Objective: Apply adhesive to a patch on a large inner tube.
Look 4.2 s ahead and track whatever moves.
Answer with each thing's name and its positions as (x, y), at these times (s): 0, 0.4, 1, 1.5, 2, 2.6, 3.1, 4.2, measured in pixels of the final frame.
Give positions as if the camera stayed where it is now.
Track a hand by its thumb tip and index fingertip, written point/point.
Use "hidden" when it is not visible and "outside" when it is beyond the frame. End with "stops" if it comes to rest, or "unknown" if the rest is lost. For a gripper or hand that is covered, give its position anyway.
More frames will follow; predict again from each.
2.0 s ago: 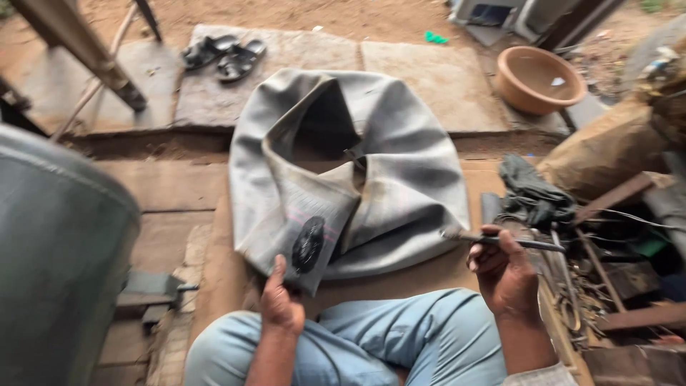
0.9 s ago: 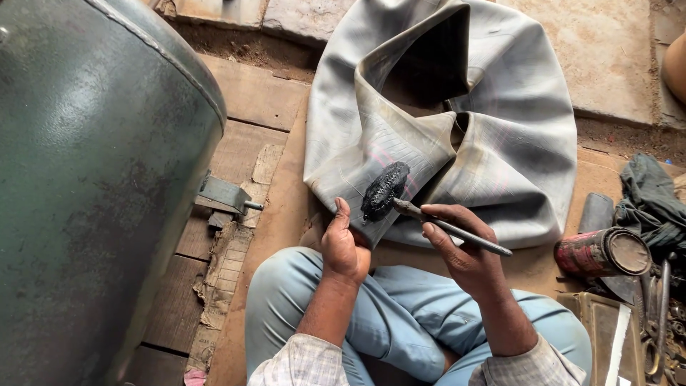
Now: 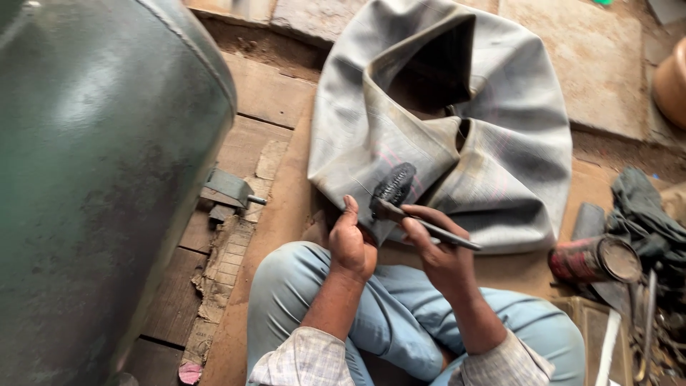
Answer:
dark-handled paintbrush: (427, 225) (442, 222) (469, 195) (463, 204) (458, 215) (454, 218) (466, 200) (458, 191)
large grey inner tube: (439, 127) (443, 126) (455, 124) stops
right hand: (409, 224)/(406, 209) (424, 218)/(422, 202) (459, 190)/(452, 179) (450, 197)/(444, 186) (443, 206)/(438, 197) (438, 210)/(433, 202) (451, 200)/(454, 184) (444, 188)/(444, 179)

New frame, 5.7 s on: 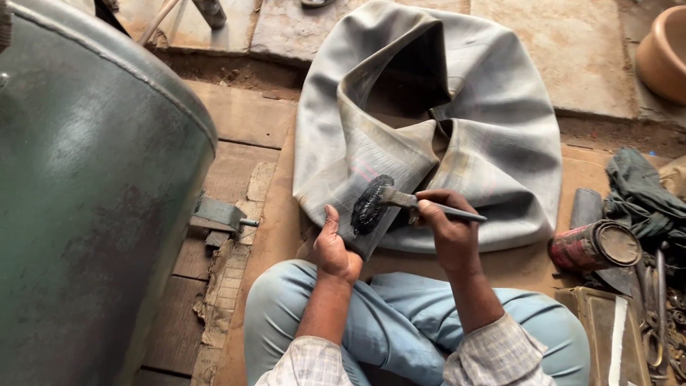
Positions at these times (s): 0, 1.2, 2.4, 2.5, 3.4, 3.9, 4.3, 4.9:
dark-handled paintbrush: (431, 207) (421, 216) (430, 195) (423, 203) (407, 216) (416, 213) (438, 183) (423, 198)
large grey inner tube: (428, 129) (442, 129) (424, 132) (424, 131) (416, 131) stops
left hand: (327, 206)/(342, 195) (330, 205)/(346, 195) (340, 206)/(356, 197) (339, 206)/(357, 197) (339, 203)/(358, 197) (337, 201)/(357, 193) stops
right hand: (423, 203)/(419, 197) (415, 222)/(412, 208) (423, 199)/(424, 188) (411, 209)/(412, 197) (395, 220)/(395, 206) (401, 216)/(401, 202) (433, 187)/(433, 179) (417, 200)/(410, 192)

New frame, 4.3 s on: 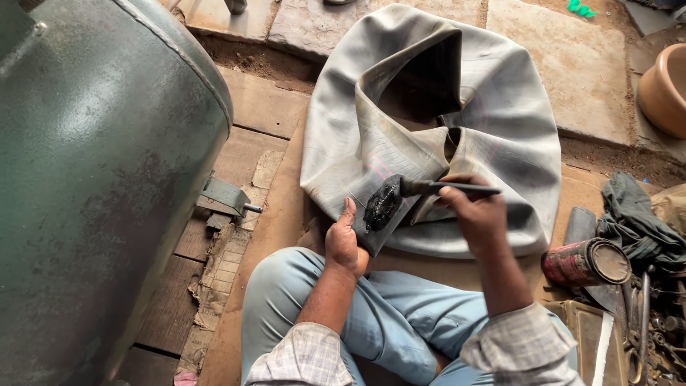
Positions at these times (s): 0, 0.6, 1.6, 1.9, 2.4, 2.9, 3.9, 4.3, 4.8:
dark-handled paintbrush: (448, 188) (436, 200) (421, 224) (421, 227) (438, 188) (439, 171) (450, 172) (440, 186) (455, 190)
large grey inner tube: (432, 133) (432, 132) (431, 134) (432, 132) (433, 133) (437, 133) (443, 131) stops
right hand: (443, 190)/(443, 182) (430, 201)/(423, 193) (403, 225)/(401, 222) (399, 226)/(404, 226) (432, 189)/(432, 182) (452, 158)/(444, 168) (465, 167)/(452, 175) (456, 180)/(446, 186) (471, 184)/(462, 187)

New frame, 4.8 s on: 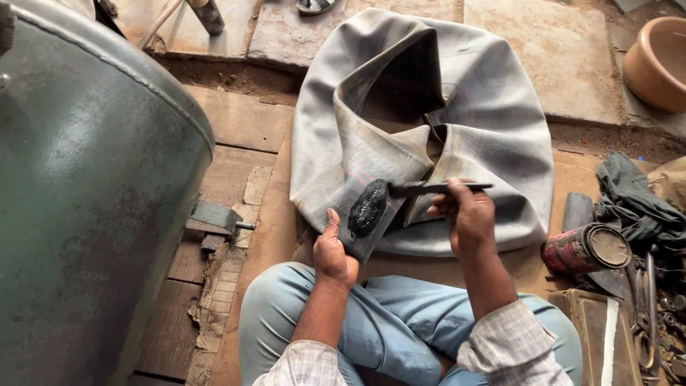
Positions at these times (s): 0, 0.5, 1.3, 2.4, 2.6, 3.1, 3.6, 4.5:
dark-handled paintbrush: (439, 189) (438, 192) (426, 228) (384, 235) (386, 235) (410, 202) (400, 222) (412, 232)
right hand: (455, 181)/(447, 186) (453, 185)/(446, 186) (421, 232)/(418, 216) (373, 241)/(385, 242) (373, 241)/(385, 242) (405, 202)/(410, 200) (401, 228)/(397, 216) (417, 237)/(412, 226)

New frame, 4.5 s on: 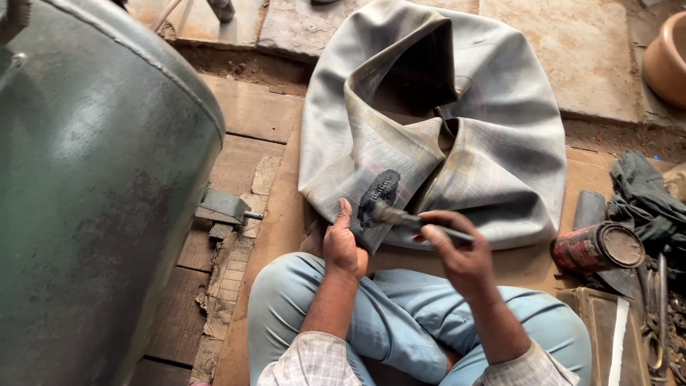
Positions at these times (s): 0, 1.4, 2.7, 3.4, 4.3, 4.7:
dark-handled paintbrush: (423, 225) (431, 231) (441, 180) (436, 212) (436, 209) (413, 231)
right hand: (429, 231)/(424, 219) (435, 236)/(431, 224) (445, 180)/(441, 174) (440, 215)/(436, 207) (436, 227)/(441, 207) (413, 253)/(411, 231)

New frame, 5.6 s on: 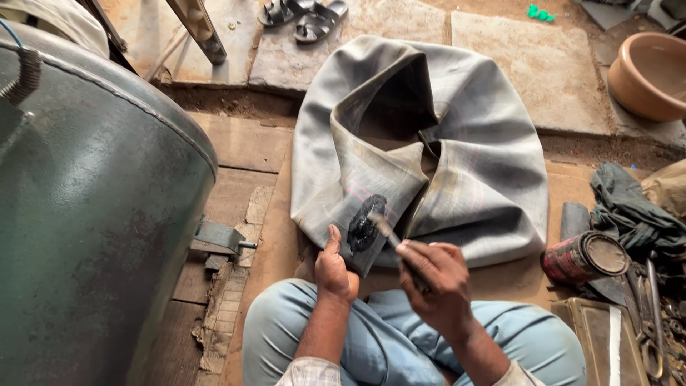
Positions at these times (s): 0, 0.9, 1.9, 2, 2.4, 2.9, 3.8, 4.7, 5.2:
dark-handled paintbrush: (398, 247) (481, 224) (441, 215) (435, 220) (433, 222) (530, 239) (507, 236) (414, 215) (413, 219)
right hand: (400, 263)/(398, 246) (494, 223)/(479, 215) (440, 213)/(431, 210) (437, 215)/(427, 213) (434, 216)/(426, 213) (543, 233)/(524, 231) (516, 236)/(500, 226) (410, 222)/(406, 211) (410, 224)/(406, 214)

